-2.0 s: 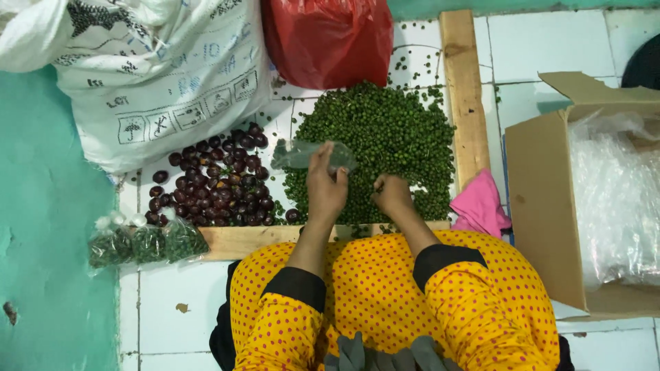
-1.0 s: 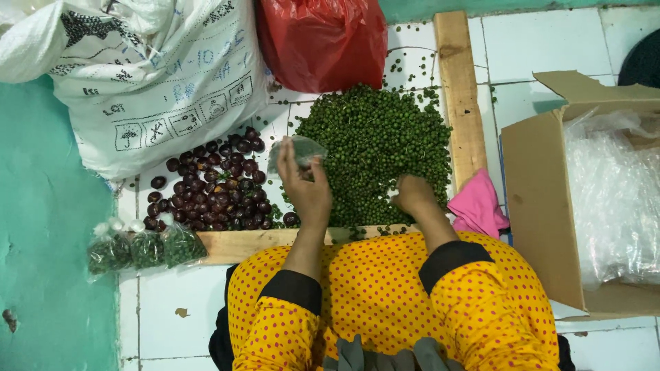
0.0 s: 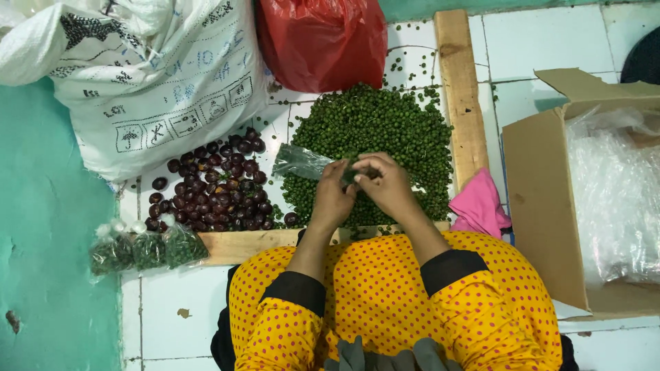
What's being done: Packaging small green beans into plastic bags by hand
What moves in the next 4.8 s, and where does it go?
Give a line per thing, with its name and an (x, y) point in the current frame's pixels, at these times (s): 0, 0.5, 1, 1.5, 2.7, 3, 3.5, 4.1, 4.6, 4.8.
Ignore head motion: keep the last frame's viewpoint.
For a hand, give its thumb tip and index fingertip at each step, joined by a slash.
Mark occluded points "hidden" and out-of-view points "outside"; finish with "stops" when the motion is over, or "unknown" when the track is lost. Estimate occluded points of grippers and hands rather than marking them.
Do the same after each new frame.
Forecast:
left hand: (354, 188)/(351, 162) (333, 170)/(318, 144) (345, 177)/(334, 152) (345, 179)/(338, 155) (338, 173)/(329, 147) (337, 174)/(329, 148) (344, 179)/(339, 154) (317, 162)/(295, 137) (339, 175)/(332, 148) (339, 176)/(333, 149)
right hand: (360, 177)/(355, 164) (379, 215)/(388, 203) (370, 205)/(370, 197) (372, 184)/(373, 176) (365, 197)/(365, 189) (363, 198)/(363, 192) (382, 176)/(377, 167) (391, 186)/(387, 186) (360, 201)/(363, 190) (360, 201)/(357, 193)

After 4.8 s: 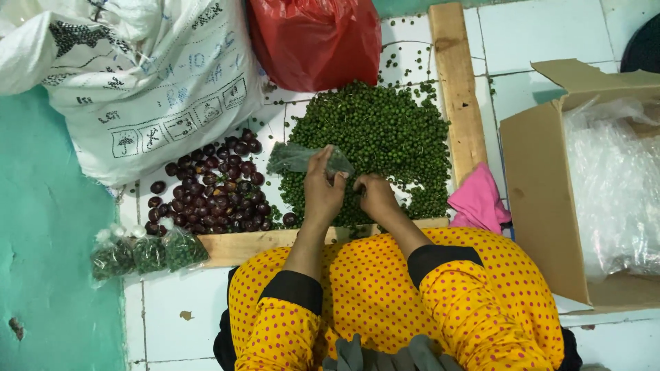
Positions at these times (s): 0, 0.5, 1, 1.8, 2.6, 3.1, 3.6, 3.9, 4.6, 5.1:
left hand: (336, 172)/(330, 145) (341, 176)/(338, 150) (320, 162)/(302, 135) (338, 173)/(333, 148) (331, 168)/(321, 143) (331, 171)/(319, 145) (338, 174)/(331, 148) (339, 174)/(331, 147) (334, 169)/(321, 142) (339, 177)/(334, 150)
right hand: (359, 197)/(356, 190) (371, 176)/(368, 170) (386, 168)/(384, 165) (365, 186)/(362, 178) (382, 179)/(390, 169) (359, 190)/(357, 186) (362, 169)/(360, 160) (353, 177)/(348, 173) (369, 185)/(374, 172) (366, 179)/(368, 174)

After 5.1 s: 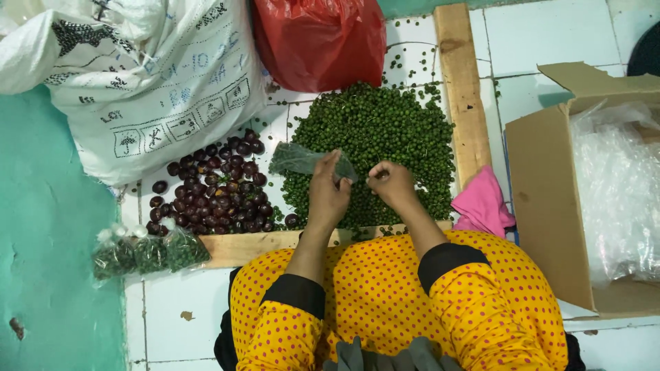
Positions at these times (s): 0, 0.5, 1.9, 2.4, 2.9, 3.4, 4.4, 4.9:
small clear plastic bag: (310, 161) (310, 159) (311, 161) (310, 161) (313, 163) (312, 162) (295, 157) (311, 167)
left hand: (343, 179)/(338, 151) (337, 174)/(327, 144) (343, 177)/(341, 150) (346, 180)/(345, 152) (343, 176)/(342, 152) (340, 176)/(338, 151) (305, 165)/(289, 138) (349, 185)/(348, 156)
right hand: (370, 181)/(371, 175) (373, 161)/(369, 154) (364, 178)/(361, 172) (363, 171)/(356, 167) (364, 196)/(365, 185) (361, 195)/(360, 188) (371, 190)/(375, 178) (363, 191)/(364, 186)

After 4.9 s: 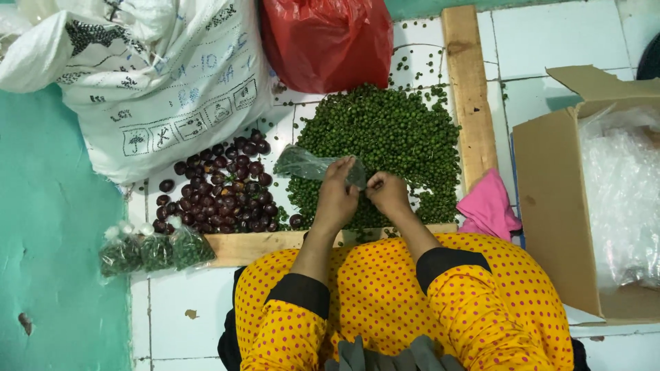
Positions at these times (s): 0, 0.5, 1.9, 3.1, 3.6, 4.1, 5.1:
small clear plastic bag: (316, 167) (315, 165) (316, 162) (313, 161) (298, 155) (316, 162) (314, 161)
left hand: (353, 186)/(353, 157) (352, 184)/(350, 155) (350, 181)/(347, 152) (348, 179)/(346, 151) (305, 165)/(284, 140) (347, 178)/(346, 151) (342, 176)/(340, 149)
right hand: (367, 192)/(368, 187) (362, 168)/(360, 161) (363, 193)/(362, 187) (355, 179)/(353, 172) (384, 182)/(388, 174) (362, 193)/(364, 184) (378, 163)/(370, 157)

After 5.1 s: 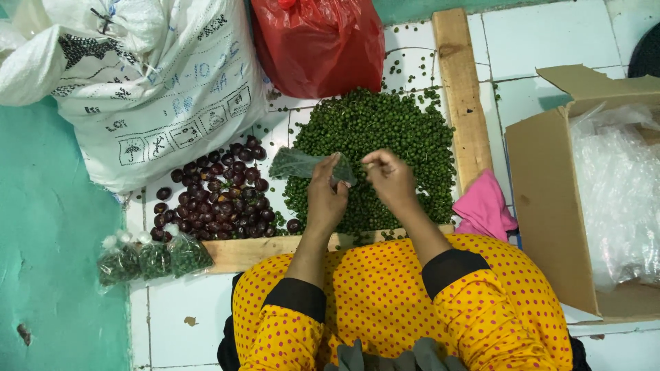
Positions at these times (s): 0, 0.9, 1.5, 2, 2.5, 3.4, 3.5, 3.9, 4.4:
small clear plastic bag: (309, 166) (308, 169) (308, 169) (305, 161) (306, 162) (310, 165) (309, 165) (297, 159) (312, 167)
left hand: (338, 181)/(335, 153) (339, 183)/(338, 156) (346, 188)/(343, 161) (322, 170)/(309, 140) (329, 176)/(320, 145) (339, 180)/(335, 151) (339, 180)/(336, 152) (301, 168)/(278, 143) (348, 188)/(342, 157)
right hand: (374, 167)/(365, 161) (369, 198)/(367, 190) (354, 181)/(345, 166) (362, 210)/(358, 191) (371, 192)/(368, 187) (368, 166)/(367, 153) (364, 169)/(363, 154) (371, 186)/(368, 173) (372, 207)/(368, 197)

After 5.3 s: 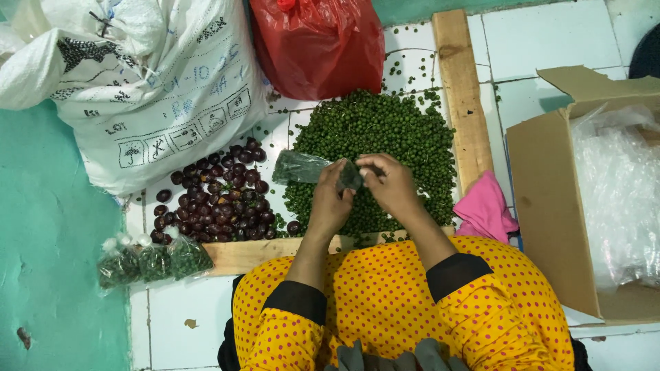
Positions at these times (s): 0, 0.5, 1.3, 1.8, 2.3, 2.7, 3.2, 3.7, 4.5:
small clear plastic bag: (313, 169) (313, 166) (311, 168) (311, 169) (309, 169) (295, 163) (310, 168) (309, 169) (305, 165)
left hand: (348, 189)/(346, 158) (342, 180)/(335, 149) (340, 183)/(338, 155) (344, 186)/(342, 159) (347, 187)/(344, 162) (301, 174)/(284, 152) (335, 182)/(329, 152) (336, 184)/(332, 154) (328, 176)/(318, 145)
right hand: (365, 170)/(359, 161) (375, 207)/(371, 190) (374, 190)/(367, 183) (369, 186)/(364, 180) (347, 183)/(341, 175) (364, 195)/(374, 177) (362, 204)/(358, 191) (371, 183)/(366, 176) (362, 207)/(361, 192)

